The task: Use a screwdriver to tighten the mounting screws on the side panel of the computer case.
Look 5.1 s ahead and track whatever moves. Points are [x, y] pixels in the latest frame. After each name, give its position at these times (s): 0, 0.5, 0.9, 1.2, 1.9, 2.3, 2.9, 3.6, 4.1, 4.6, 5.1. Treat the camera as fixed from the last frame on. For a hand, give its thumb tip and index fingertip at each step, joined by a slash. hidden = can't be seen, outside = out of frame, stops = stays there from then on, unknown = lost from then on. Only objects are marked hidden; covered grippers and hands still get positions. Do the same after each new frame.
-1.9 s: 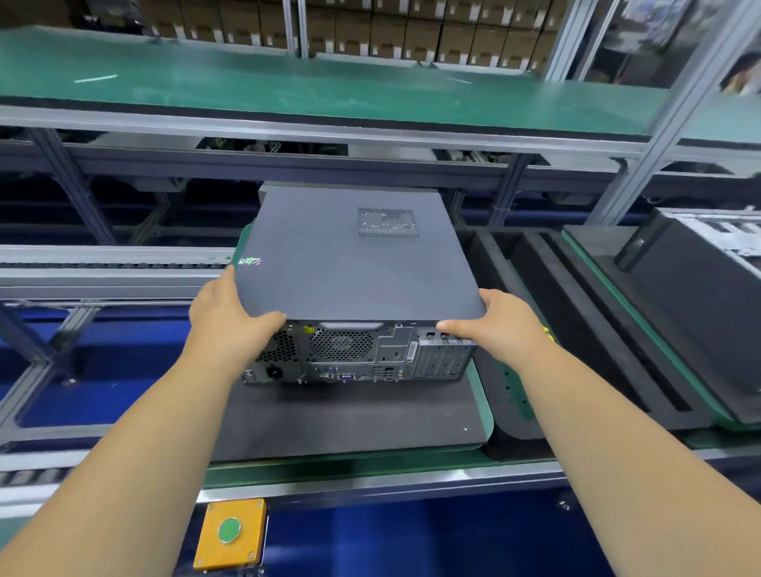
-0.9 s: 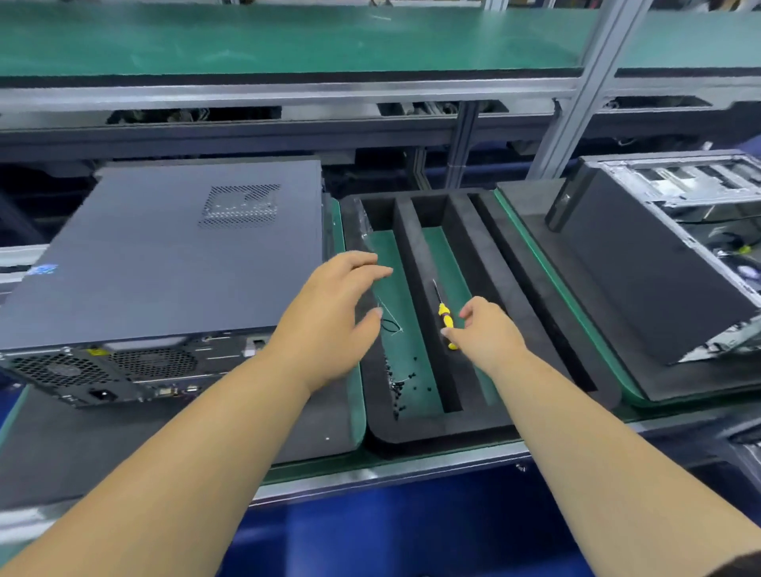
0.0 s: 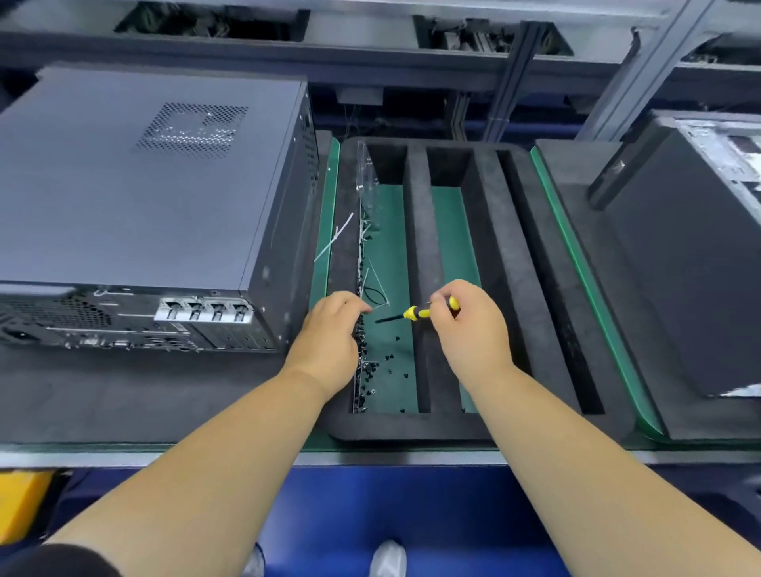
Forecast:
yellow and black screwdriver: [419, 313] [398, 332] [391, 337] [388, 339] [443, 297] [497, 261] [528, 237] [413, 159] [200, 146] [160, 183] [216, 223]
small metal screw: hidden hidden hidden hidden [392, 322] [422, 284] [433, 265] [295, 192] [39, 122] [68, 125] [155, 124]
left hand: [335, 333]/[370, 307] [334, 337]/[362, 322] [335, 337]/[361, 325] [335, 336]/[362, 325] [363, 330]/[377, 302] [426, 301]/[430, 274] [418, 268]/[439, 252] [291, 199]/[315, 182] outside [86, 288]/[105, 217] [121, 270]/[142, 211]
right hand: [440, 296]/[432, 306] [407, 306]/[409, 320] [390, 316]/[396, 323] [385, 321]/[394, 324] [472, 264]/[466, 285] [557, 214]/[527, 239] [613, 183]/[569, 211] [461, 124]/[469, 145] [246, 132]/[243, 150] [194, 187]/[186, 202] [225, 251]/[233, 249]

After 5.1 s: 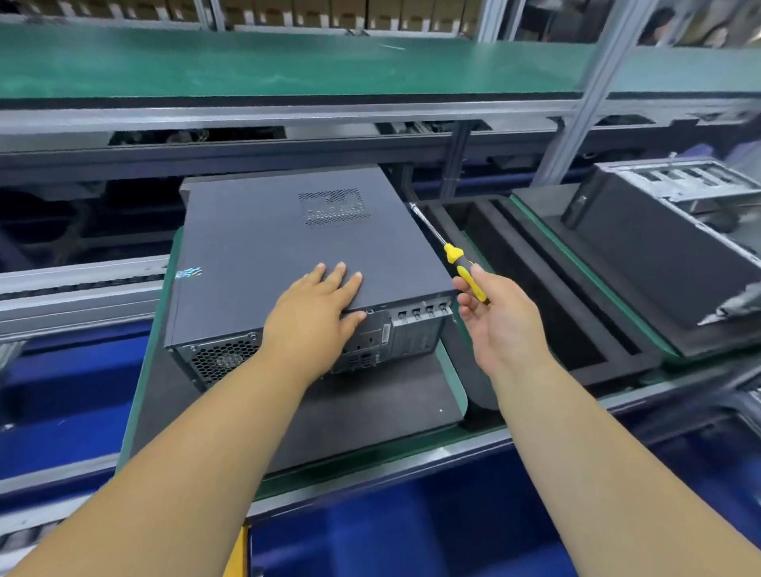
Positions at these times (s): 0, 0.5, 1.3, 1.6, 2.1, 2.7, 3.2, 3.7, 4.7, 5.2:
yellow and black screwdriver: [455, 256] [495, 337] [474, 349] [469, 349] [473, 345] stops
small metal screw: [413, 206] [480, 277] [451, 302] [446, 304] hidden hidden hidden hidden hidden hidden
left hand: [361, 306]/[357, 266] [406, 339]/[394, 283] [434, 306]/[437, 285] [438, 302]/[438, 289] stops
right hand: [472, 269]/[462, 270] [502, 354]/[495, 343] [480, 363]/[476, 357] [475, 363]/[473, 355] [482, 359]/[476, 355] [483, 350]/[473, 354] [472, 346]/[472, 370] [468, 349]/[480, 377] [460, 350]/[478, 374] [466, 348]/[485, 365]

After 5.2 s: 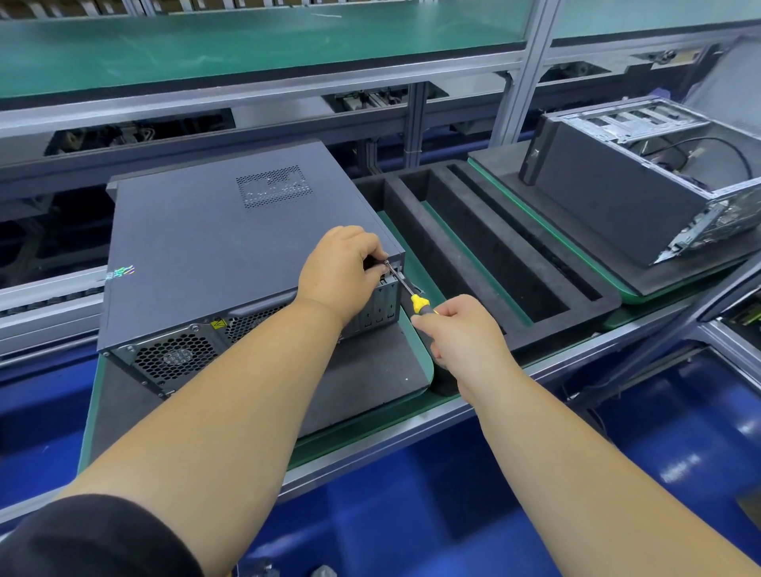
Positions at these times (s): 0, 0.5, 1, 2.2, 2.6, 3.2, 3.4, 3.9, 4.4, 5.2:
yellow and black screwdriver: [420, 303] [419, 304] [420, 303] [421, 301] [421, 300] [421, 298] [450, 300] [594, 312] [511, 276] [458, 292]
left hand: [382, 265]/[380, 262] [382, 265]/[380, 261] [382, 264]/[379, 262] [381, 263]/[380, 261] [382, 264]/[379, 261] [382, 264]/[380, 262] [389, 270]/[385, 256] [457, 313]/[466, 298] [457, 270]/[466, 260] [433, 270]/[439, 260]
right hand: [415, 311]/[436, 326] [417, 313]/[434, 327] [416, 304]/[435, 324] [432, 294]/[423, 330] [420, 303]/[436, 323] [424, 296]/[436, 330] [465, 307]/[464, 313] [622, 302]/[607, 301] [521, 260]/[524, 271] [455, 288]/[462, 291]

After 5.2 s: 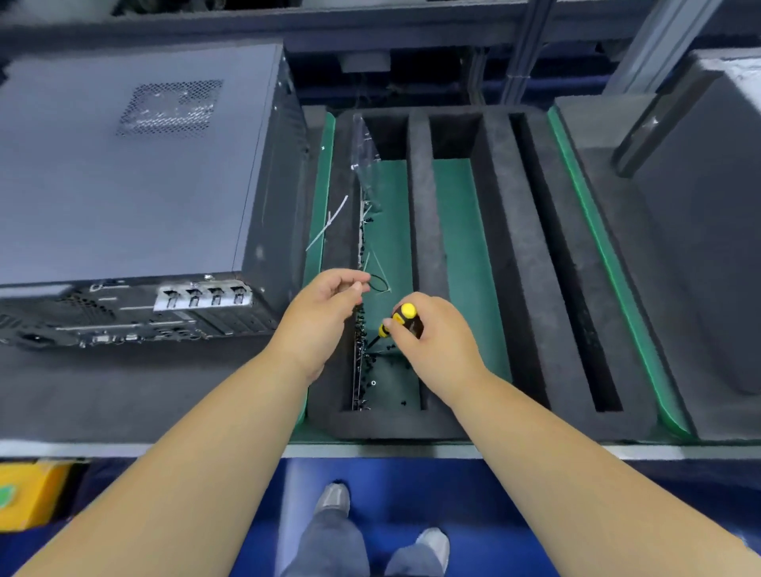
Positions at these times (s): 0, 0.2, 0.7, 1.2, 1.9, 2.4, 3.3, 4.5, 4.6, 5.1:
yellow and black screwdriver: [391, 325] [389, 325] [394, 321] [484, 221] [477, 202] [126, 249] outside outside outside outside
small metal screw: hidden hidden hidden [403, 263] [362, 260] [84, 299] outside outside outside outside
left hand: [357, 285]/[371, 274] [352, 289]/[368, 278] [348, 294]/[361, 283] [378, 265]/[398, 264] [352, 260]/[365, 249] [127, 283]/[139, 283] outside outside outside outside
right hand: [387, 318]/[400, 324] [385, 319]/[399, 325] [393, 311]/[403, 318] [520, 187]/[520, 217] [536, 143]/[529, 188] [159, 205]/[158, 226] outside outside outside outside

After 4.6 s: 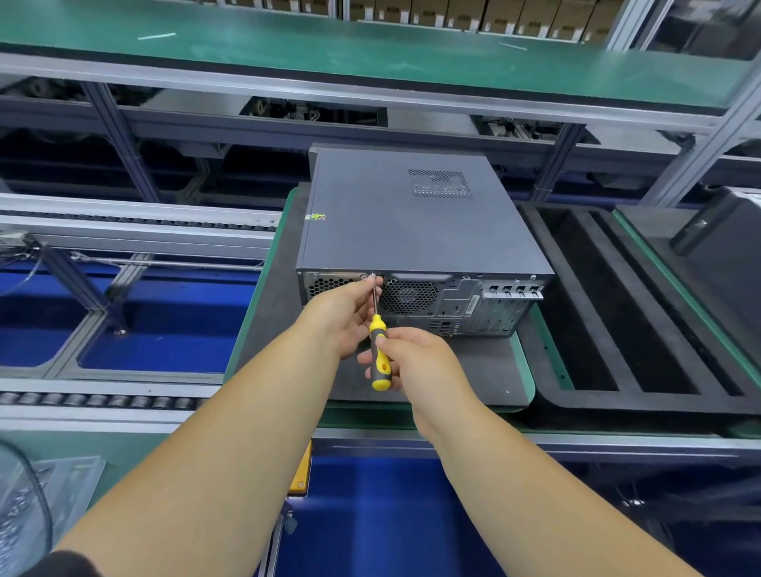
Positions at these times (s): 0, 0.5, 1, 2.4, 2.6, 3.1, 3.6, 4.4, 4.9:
right hand: [379, 335]/[373, 333] [365, 331]/[360, 335] [371, 322]/[357, 335] [386, 316]/[356, 336] [370, 321]/[357, 336] [370, 315]/[360, 331] [369, 317]/[359, 332] [383, 315]/[350, 335] [386, 314]/[356, 335]

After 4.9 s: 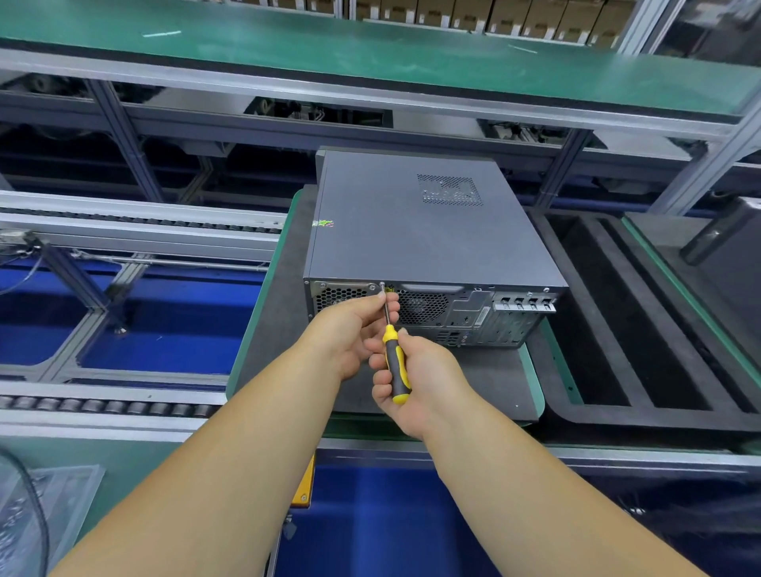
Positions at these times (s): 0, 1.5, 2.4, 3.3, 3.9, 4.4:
yellow and black screwdriver: [390, 338] [388, 341] [396, 362] outside outside hidden
left hand: [385, 296]/[397, 300] [392, 292]/[392, 298] [379, 336]/[390, 344] outside outside outside
right hand: [395, 327]/[365, 348] [383, 325]/[368, 346] [391, 346]/[379, 357] outside outside outside

